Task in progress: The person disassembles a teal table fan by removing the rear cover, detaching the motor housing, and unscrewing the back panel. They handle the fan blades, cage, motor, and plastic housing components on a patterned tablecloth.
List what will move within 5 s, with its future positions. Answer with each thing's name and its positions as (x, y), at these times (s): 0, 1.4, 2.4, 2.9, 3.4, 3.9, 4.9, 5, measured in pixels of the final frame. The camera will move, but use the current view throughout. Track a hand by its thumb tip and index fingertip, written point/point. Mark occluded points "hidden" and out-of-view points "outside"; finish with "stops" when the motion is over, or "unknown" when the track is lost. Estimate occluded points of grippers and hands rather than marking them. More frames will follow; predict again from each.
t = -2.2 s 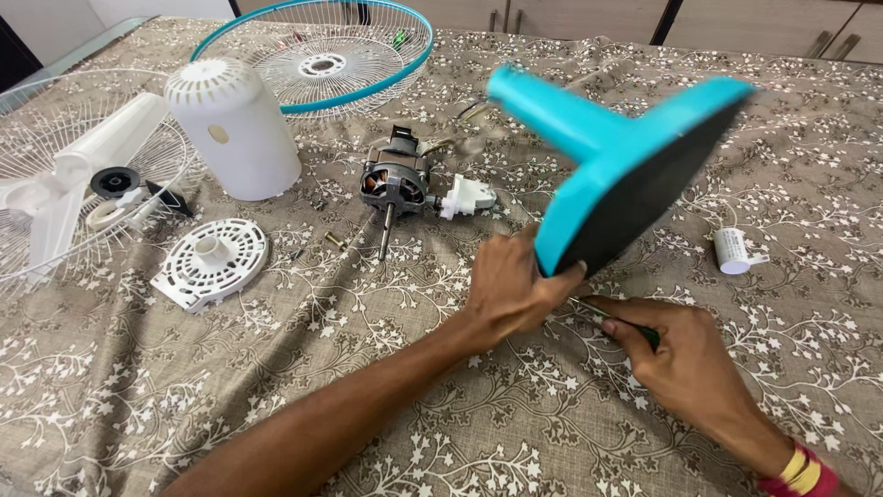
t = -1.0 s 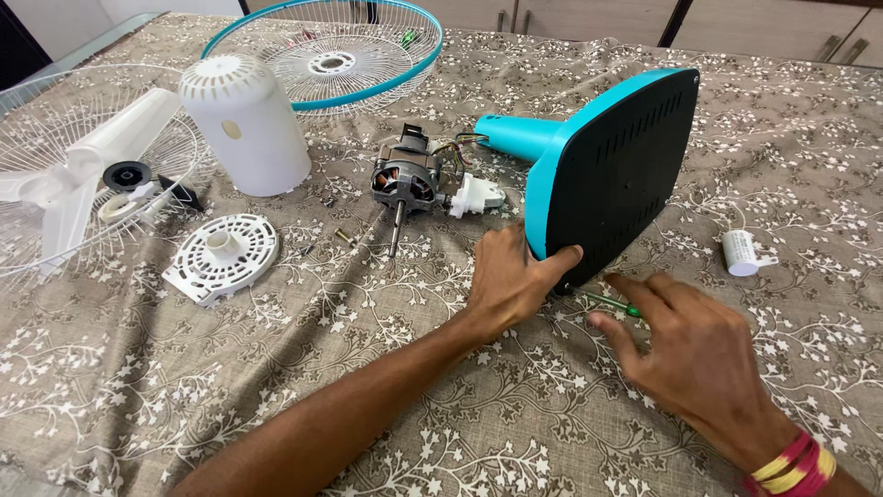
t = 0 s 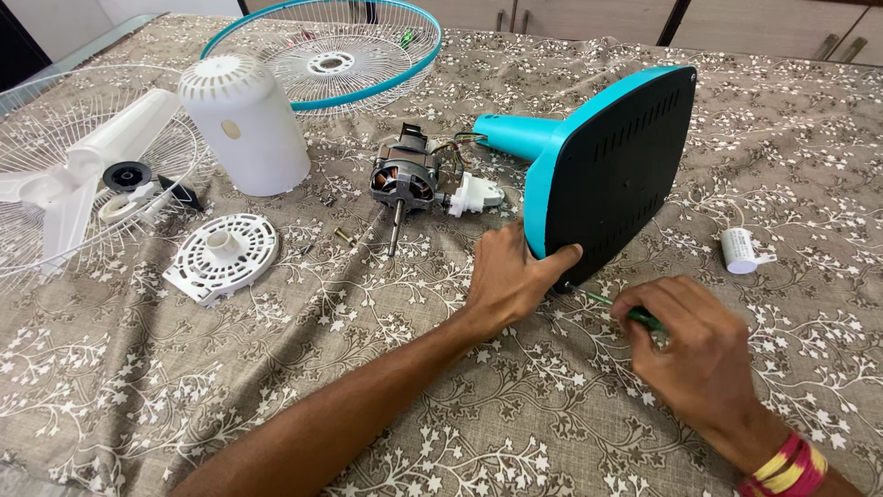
teal fan base with black bottom panel: (611, 173) (611, 174) (611, 172) (609, 173) (610, 173) (609, 170) (539, 159) (544, 158)
green-handled screwdriver: (624, 309) (620, 300) (610, 291) (608, 291) (603, 302) (597, 314) (656, 254) (662, 246)
left hand: (574, 251)/(554, 248) (574, 254)/(553, 256) (576, 252)/(551, 263) (572, 254)/(550, 263) (572, 252)/(550, 263) (567, 250)/(543, 243) (470, 185)/(426, 138) (468, 171)/(419, 105)
right hand: (626, 316)/(620, 304) (623, 308)/(619, 292) (580, 295)/(580, 279) (573, 300)/(578, 282) (576, 297)/(577, 283) (566, 315)/(567, 304) (657, 257)/(662, 256) (663, 253)/(666, 252)

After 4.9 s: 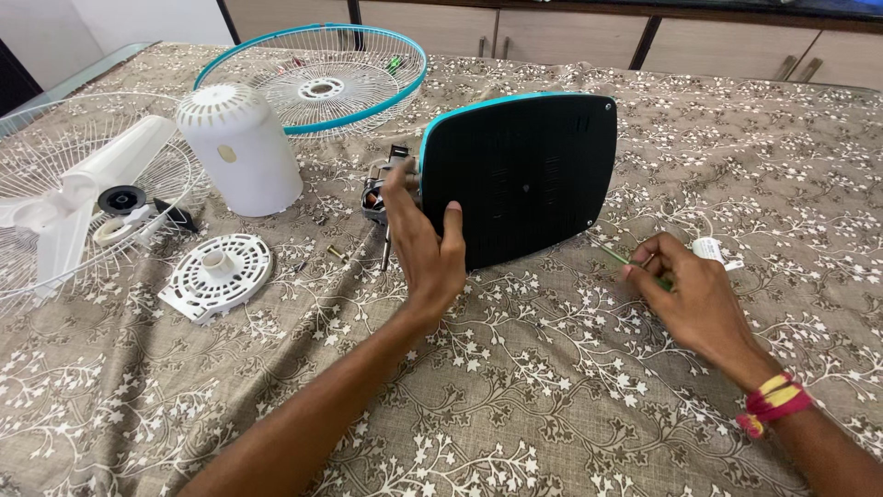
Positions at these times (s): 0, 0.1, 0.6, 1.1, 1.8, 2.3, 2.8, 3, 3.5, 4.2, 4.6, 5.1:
green-handled screwdriver: (632, 265) (637, 258) (641, 258) (641, 256) (634, 256) (630, 252) (612, 239) (610, 238) (621, 245) stops
left hand: (457, 204)/(414, 162) (454, 191)/(408, 133) (587, 151)/(568, 70) (578, 173)/(547, 118) (587, 179)/(542, 124) (586, 178)/(542, 122) stops
right hand: (632, 268)/(638, 266) (638, 264)/(641, 263) (636, 258)/(633, 243) (635, 255)/(631, 242) (632, 256)/(627, 244) (630, 265)/(617, 247) (621, 250)/(622, 242) (628, 258)/(618, 250) (621, 249)/(625, 246) (630, 247)/(627, 238) (627, 241)/(632, 234) (621, 245)/(635, 236)

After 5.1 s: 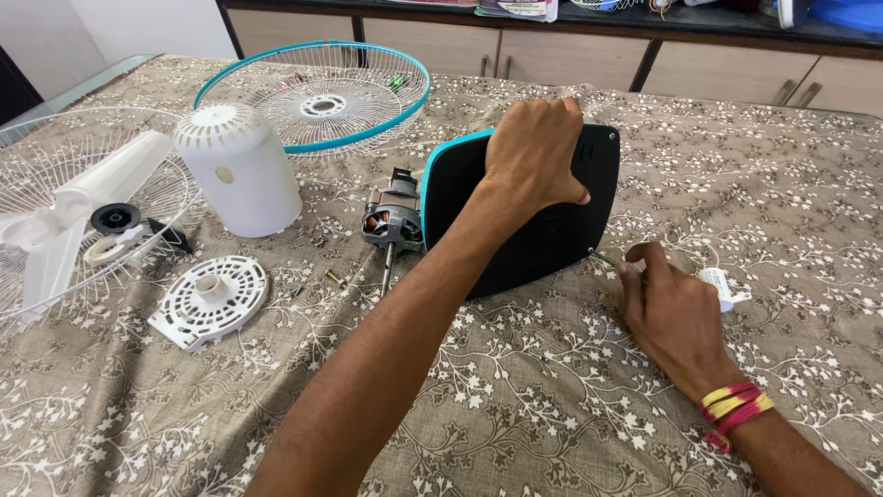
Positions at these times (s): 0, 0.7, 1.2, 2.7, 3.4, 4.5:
green-handled screwdriver: (618, 266) (619, 265) (609, 256) (646, 270) (577, 297) (673, 170)
small silver screw: (590, 250) (590, 251) hidden (606, 303) (552, 345) hidden
left hand: (583, 198)/(541, 144) (582, 199)/(543, 142) (581, 197)/(546, 144) (585, 202)/(545, 143) (586, 203)/(541, 140) (614, 138)/(552, 148)
right hand: (623, 271)/(637, 262) (605, 267)/(613, 259) (591, 259)/(602, 249) (605, 307)/(607, 300) (549, 349)/(549, 330) (662, 168)/(659, 155)

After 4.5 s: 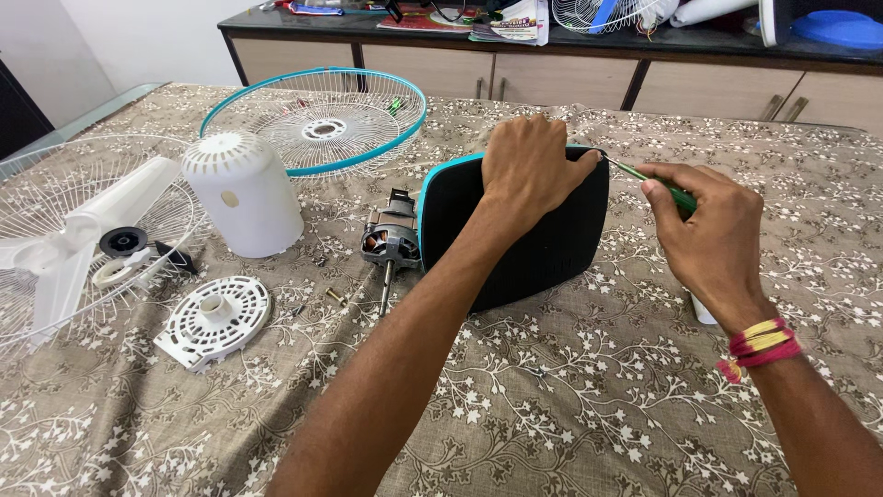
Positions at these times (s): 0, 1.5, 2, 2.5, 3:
green-handled screwdriver: (660, 188) (632, 171) (646, 180) (633, 171) (636, 174)

